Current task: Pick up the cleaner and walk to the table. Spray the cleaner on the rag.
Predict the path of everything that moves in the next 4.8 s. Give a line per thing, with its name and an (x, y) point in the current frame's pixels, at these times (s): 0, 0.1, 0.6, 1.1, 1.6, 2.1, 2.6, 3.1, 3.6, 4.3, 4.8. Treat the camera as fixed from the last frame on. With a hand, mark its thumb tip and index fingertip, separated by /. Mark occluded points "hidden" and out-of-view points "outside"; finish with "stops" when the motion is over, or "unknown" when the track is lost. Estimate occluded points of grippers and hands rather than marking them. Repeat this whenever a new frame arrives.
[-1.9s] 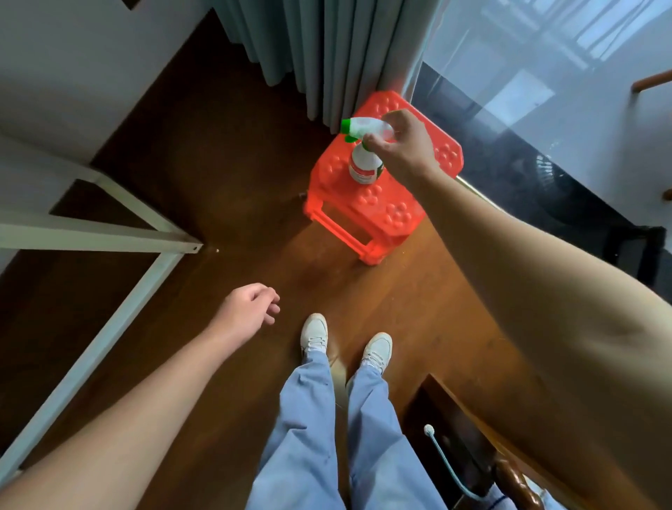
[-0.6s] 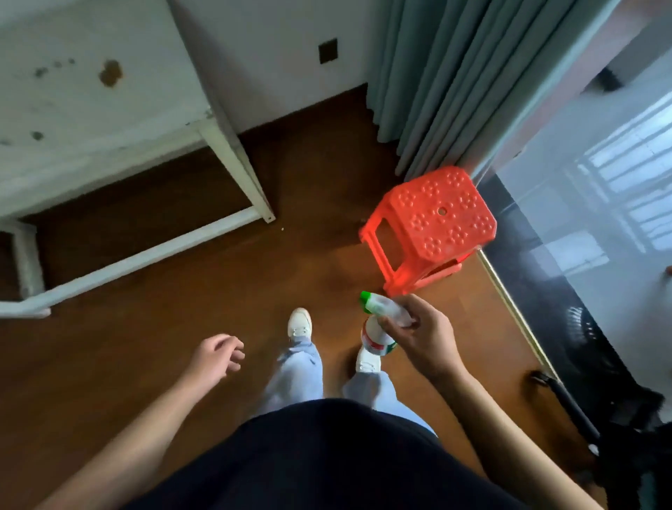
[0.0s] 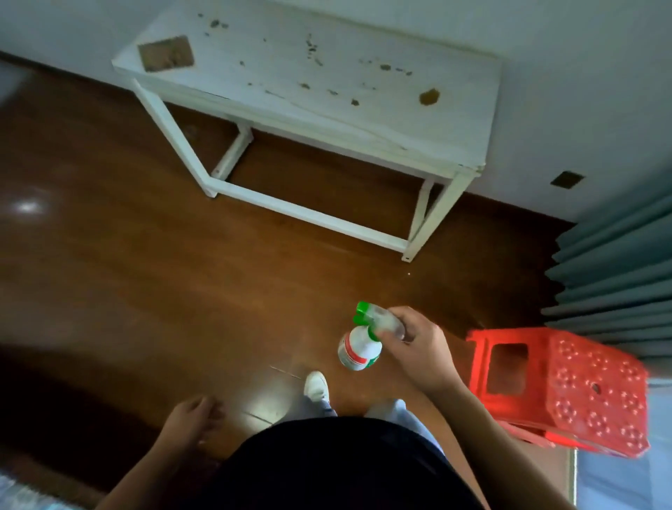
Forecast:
white spray bottle with green nozzle: (363, 340) (346, 327) (319, 222) (213, 136) (153, 95) (108, 54) outside outside (184, 3) (171, 27) (137, 32)
left hand: (211, 403)/(219, 418) (201, 391)/(210, 405) (205, 272)/(217, 281) (139, 264)/(154, 269) (93, 185)/(105, 190) (50, 145)/(63, 150) (66, 54)/(73, 62) (125, 31)/(133, 38) (135, 51)/(141, 48) (137, 56)/(145, 49) (132, 58)/(144, 46)
right hand: (379, 328)/(380, 321) (369, 312)/(370, 306) (317, 211)/(321, 202) (210, 125)/(214, 118) (158, 88)/(161, 81) (107, 42)/(115, 42) outside outside outside (171, 11)/(175, 23) (155, 16)/(157, 33)

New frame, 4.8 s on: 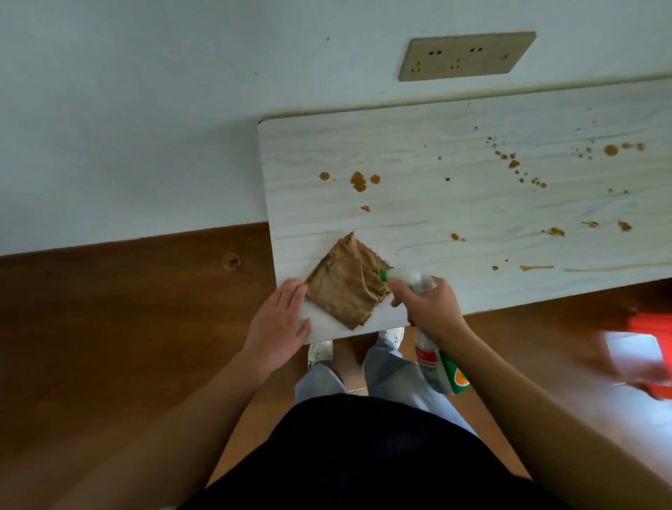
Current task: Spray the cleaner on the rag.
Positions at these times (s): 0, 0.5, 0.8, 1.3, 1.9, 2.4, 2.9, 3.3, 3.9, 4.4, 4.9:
white spray bottle with green nozzle: (430, 345) (406, 356) (404, 361) (408, 362) (424, 361) (408, 354) (414, 358) (418, 364) (413, 361) (411, 364) (412, 367)
left hand: (309, 320)/(303, 285) (306, 314)/(300, 282) (305, 314)/(300, 283) (305, 315)/(300, 284) (305, 317)/(299, 286) (305, 315)/(300, 283) (305, 315)/(300, 284) (306, 316)/(300, 284) (376, 292)/(376, 278) (382, 290)/(386, 278) (383, 292)/(387, 280)
right hand: (391, 278)/(397, 297) (374, 285)/(386, 298) (367, 287)/(384, 299) (373, 293)/(384, 305) (398, 288)/(405, 313) (370, 283)/(383, 298) (376, 287)/(385, 303) (386, 294)/(387, 309) (396, 287)/(380, 301) (397, 286)/(376, 298) (400, 292)/(380, 307)

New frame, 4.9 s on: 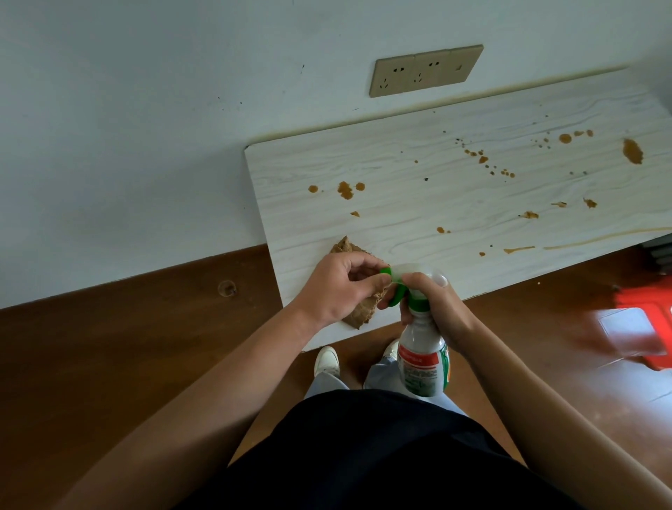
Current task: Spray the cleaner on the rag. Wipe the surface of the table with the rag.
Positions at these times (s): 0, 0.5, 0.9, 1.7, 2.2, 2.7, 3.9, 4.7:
white spray bottle with green nozzle: (421, 341) (425, 347) (428, 344) (422, 334) (421, 340) (417, 332) (347, 178) (299, 141)
left hand: (385, 278)/(386, 268) (386, 282)/(385, 262) (389, 283)/(388, 272) (311, 328)/(298, 295) (312, 327)/(299, 295) (314, 325)/(299, 294) (327, 318)/(305, 286) (340, 300)/(304, 284)
right hand: (400, 273)/(384, 292) (401, 271)/(385, 293) (400, 276)/(388, 296) (375, 276)/(390, 295) (367, 283)/(384, 291) (372, 271)/(388, 287) (346, 163)/(349, 148) (311, 136)/(313, 119)

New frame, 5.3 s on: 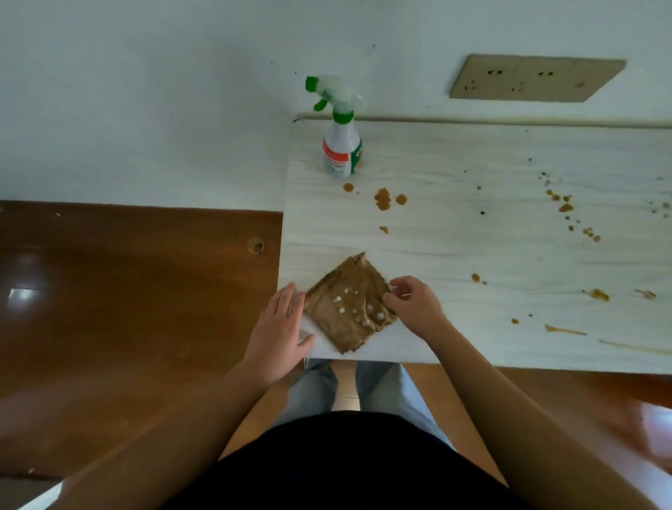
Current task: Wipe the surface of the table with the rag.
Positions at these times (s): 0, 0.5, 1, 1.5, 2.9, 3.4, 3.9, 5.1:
white spray bottle with green nozzle: (341, 137) (341, 137) (341, 136) (327, 122) stops
brown rag: (350, 303) (350, 303) (350, 303) (350, 303) (433, 227) (382, 275) (387, 227) (363, 212)
left hand: (317, 335)/(301, 292) (306, 321)/(300, 280) (309, 318)/(300, 283) (309, 314)/(299, 282) (328, 297)/(316, 260) (328, 297)/(315, 262) (331, 294)/(314, 263) (329, 272)/(312, 245)
right hand: (383, 296)/(389, 284) (386, 265)/(389, 256) (338, 159)/(359, 146) (351, 199)/(356, 190) (434, 233)/(435, 225) (390, 289)/(387, 278) (388, 240)/(383, 214) (356, 239)/(348, 218)

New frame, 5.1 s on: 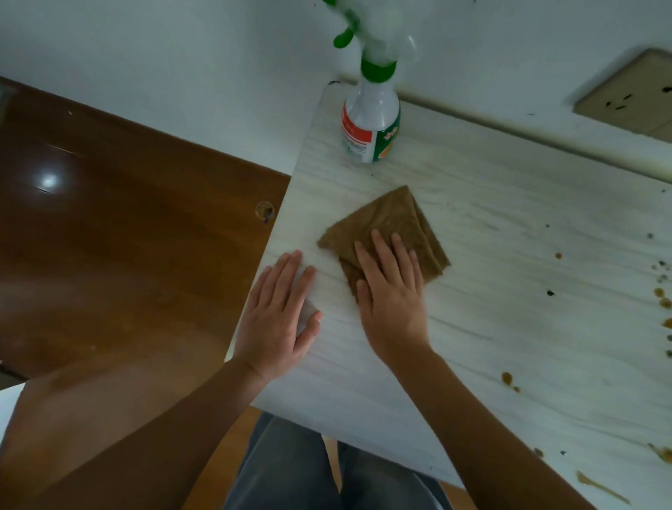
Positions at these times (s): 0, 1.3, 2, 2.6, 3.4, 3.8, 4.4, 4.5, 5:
white spray bottle with green nozzle: (373, 102) (373, 102) (373, 102) (373, 102) (453, 115) (558, 168) (564, 159) stops
brown rag: (384, 242) (445, 250) (462, 245) (430, 224) (422, 233) (422, 233) (427, 224) (431, 217) (356, 170)
right hand: (364, 278)/(362, 244) (421, 279)/(438, 241) (437, 273)/(455, 234) (400, 262)/(411, 222) (415, 151)/(469, 115) (513, 193)/(572, 173) (407, 239)/(430, 202) (413, 229)/(438, 193) (338, 194)/(339, 159)

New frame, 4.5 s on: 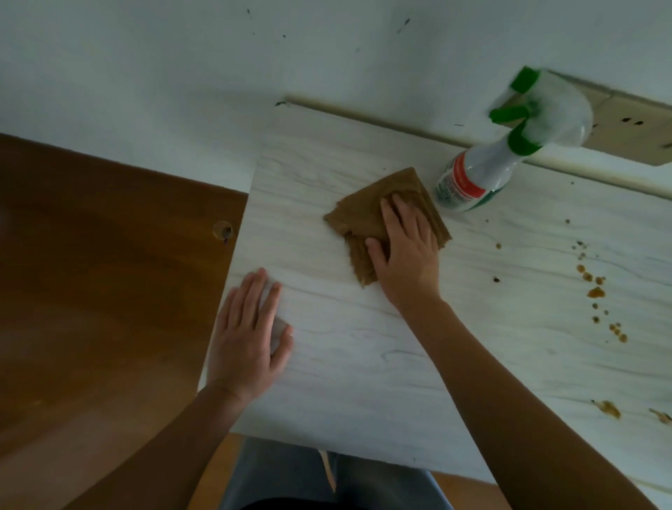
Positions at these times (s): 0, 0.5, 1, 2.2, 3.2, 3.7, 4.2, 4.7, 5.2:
brown rag: (386, 223) (312, 184) (322, 149) (382, 397) (274, 396) (247, 356) (404, 413) (402, 406) (544, 390)
left hand: (288, 322)/(273, 279) (288, 321)/(273, 279) (288, 320)/(273, 279) (272, 359)/(266, 324) (190, 389)/(191, 360) (175, 394)/(173, 366) (282, 387)/(279, 353) (332, 372)/(326, 338) (390, 367)/(381, 331)
right hand: (371, 235)/(390, 200) (297, 209)/(294, 175) (306, 164)/(310, 130) (364, 410)/(372, 369) (265, 431)/(255, 388) (233, 383)/(226, 340) (394, 422)/(405, 381) (384, 422)/(392, 382) (518, 391)/(538, 357)

